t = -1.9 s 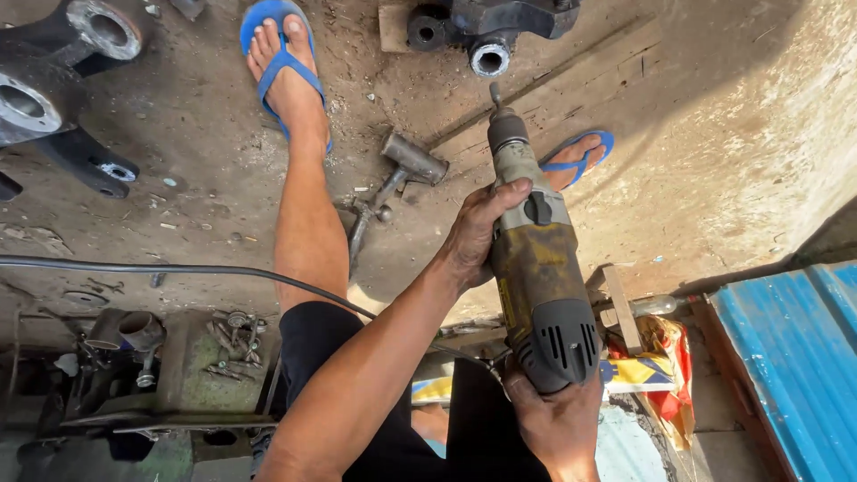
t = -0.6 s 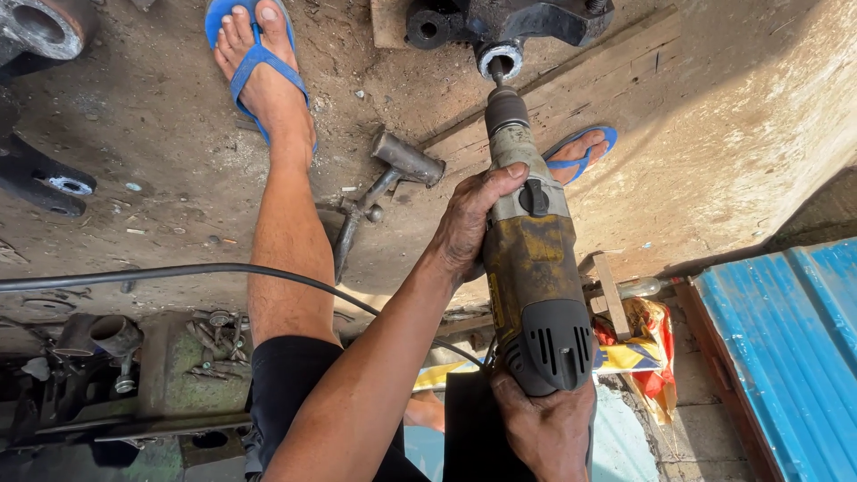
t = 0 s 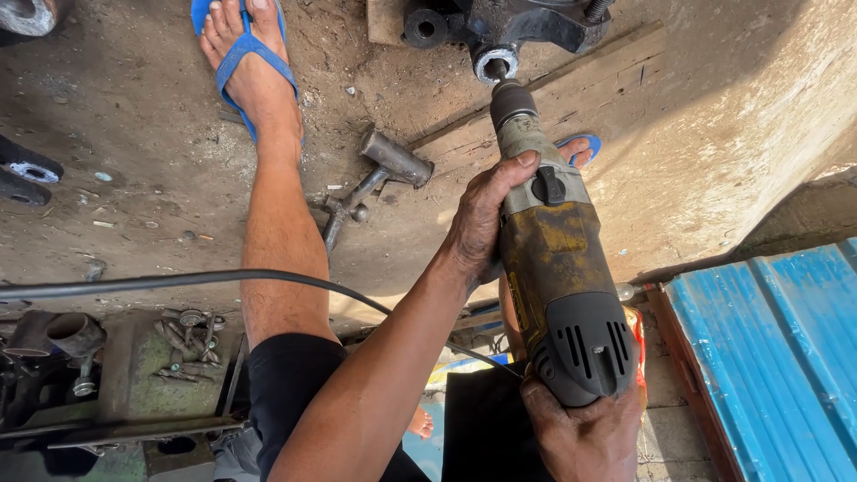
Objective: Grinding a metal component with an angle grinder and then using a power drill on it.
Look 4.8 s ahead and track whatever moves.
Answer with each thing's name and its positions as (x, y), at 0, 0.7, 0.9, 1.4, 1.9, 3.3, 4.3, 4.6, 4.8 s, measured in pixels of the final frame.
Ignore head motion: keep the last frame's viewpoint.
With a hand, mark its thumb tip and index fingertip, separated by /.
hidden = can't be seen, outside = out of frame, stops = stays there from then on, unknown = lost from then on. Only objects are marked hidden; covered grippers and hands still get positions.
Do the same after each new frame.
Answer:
left hand: (534, 157)/(578, 148) (550, 165)/(578, 150) (551, 172)/(574, 160) (555, 170)/(582, 150) (551, 169)/(565, 168) (527, 157)/(553, 168) (551, 165)/(566, 172) (538, 165)/(546, 179) (536, 163)/(543, 176)
right hand: (531, 372)/(593, 320) (539, 366)/(591, 320) (532, 362)/(557, 338) (536, 366)/(572, 338) (532, 364)/(555, 344) (503, 369)/(527, 345) (524, 367)/(539, 350) (507, 357)/(514, 344) (507, 357)/(507, 347)

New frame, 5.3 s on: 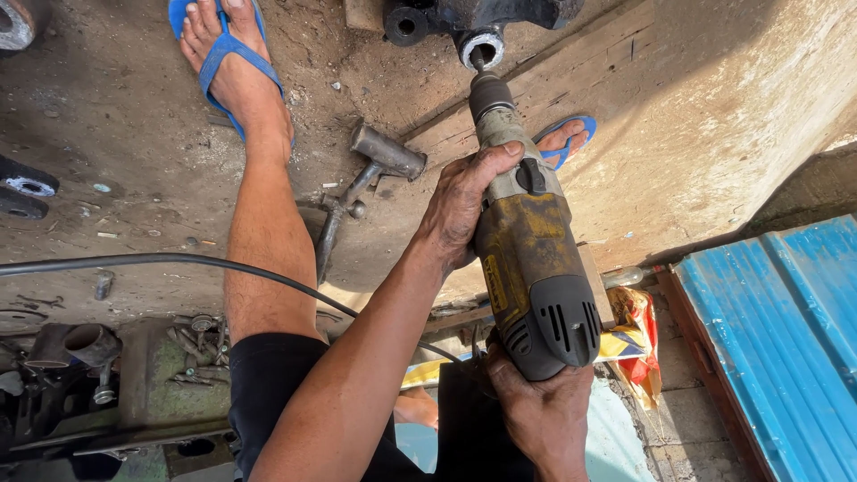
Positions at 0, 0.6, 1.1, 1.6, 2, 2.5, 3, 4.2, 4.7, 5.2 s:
yellow and gray corded power drill: (526, 226) (515, 215) (532, 204) (553, 197) (552, 196) (536, 200) (518, 206) (545, 202) (530, 216) (517, 217)
left hand: (517, 150)/(523, 161) (503, 134)/(513, 151) (516, 119)/(521, 142) (535, 111)/(540, 133) (537, 112)/(541, 132) (530, 121)/(529, 142) (513, 127)/(516, 147) (533, 121)/(540, 139) (525, 135)/(529, 152) (513, 136)/(520, 152)
right hand: (494, 344)/(502, 329) (481, 343)/(500, 314) (498, 338)/(523, 308) (522, 338)/(545, 312) (527, 326)/(563, 296) (505, 320)/(512, 311) (477, 327)/(487, 321) (516, 327)/(530, 305) (493, 330)/(495, 323) (478, 336)/(478, 327)

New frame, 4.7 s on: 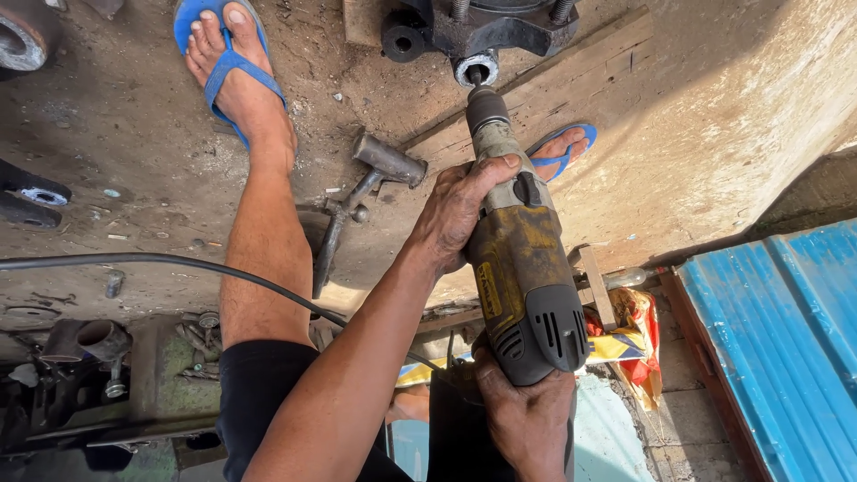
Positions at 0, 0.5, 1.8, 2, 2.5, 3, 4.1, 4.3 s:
yellow and gray corded power drill: (518, 238) (506, 240) (546, 225) (542, 231) (526, 245) (542, 243) (546, 223) (551, 225)
left hand: (514, 162)/(519, 176) (502, 163)/(509, 176) (529, 147)/(538, 162) (530, 152)/(539, 165) (524, 168)/(531, 178) (529, 161)/(544, 169) (527, 142)/(543, 156) (533, 142)/(543, 158)
right hand: (482, 347)/(485, 340) (467, 353)/(468, 345) (515, 361)/(515, 351) (513, 358)/(512, 347) (492, 356)/(489, 348) (511, 360)/(515, 347) (526, 361)/(544, 342) (528, 358)/(543, 340)

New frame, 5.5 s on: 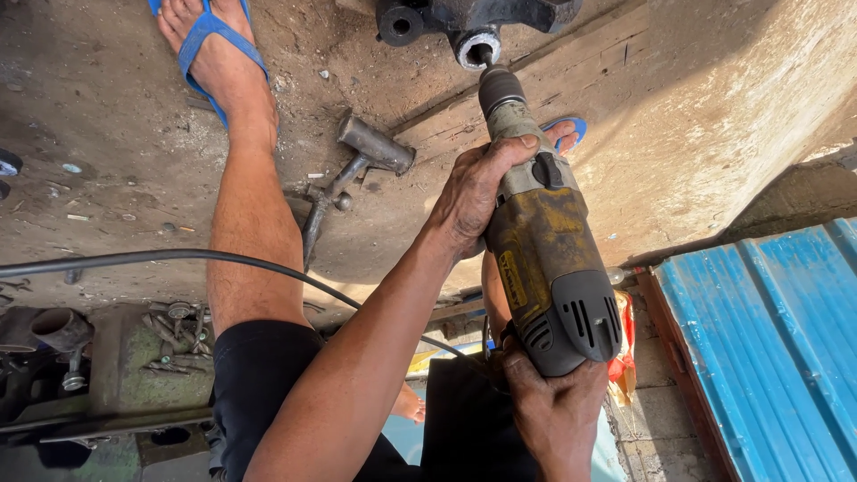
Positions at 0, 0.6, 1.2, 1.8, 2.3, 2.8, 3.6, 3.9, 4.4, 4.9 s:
yellow and gray corded power drill: (544, 224) (534, 235) (527, 242) (513, 245) (504, 248) (499, 246) (496, 249) (514, 246) (501, 246) (520, 250)
left hand: (532, 145)/(543, 158) (532, 160)/(537, 168) (534, 169)/(536, 172) (518, 170)/(517, 176) (506, 172)/(505, 181) (502, 172)/(505, 182) (500, 173)/(497, 185) (509, 168)/(503, 173) (505, 172)/(504, 177) (517, 171)/(515, 176)
right hand: (511, 345)/(522, 341) (497, 344)/(494, 334) (490, 344)/(486, 331) (471, 343)/(470, 334) (461, 344)/(458, 333) (458, 345)/(459, 329) (450, 349)/(454, 332) (474, 344)/(482, 325) (460, 343)/(462, 331) (480, 347)/(486, 333)

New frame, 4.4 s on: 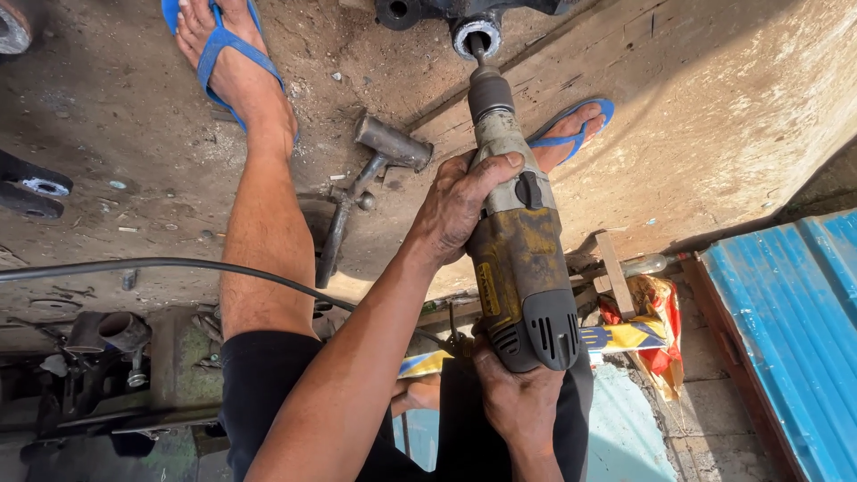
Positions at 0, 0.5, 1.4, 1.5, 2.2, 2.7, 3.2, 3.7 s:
yellow and gray corded power drill: (517, 238) (536, 242) (581, 216) (581, 212) (588, 219) (589, 220) (575, 220) (555, 218)
left hand: (516, 162)/(518, 167) (529, 160)/(529, 164) (562, 128)/(588, 108) (563, 126)/(590, 105) (572, 129)/(588, 126) (574, 129)/(590, 125) (568, 137)/(592, 113) (552, 140)/(557, 144)
right hand: (479, 339)/(481, 327) (498, 343)/(505, 329) (552, 347)/(568, 329) (553, 351)/(569, 335) (555, 344)/(570, 335) (558, 342)/(567, 336) (545, 346)/(558, 336) (520, 334)/(517, 327)

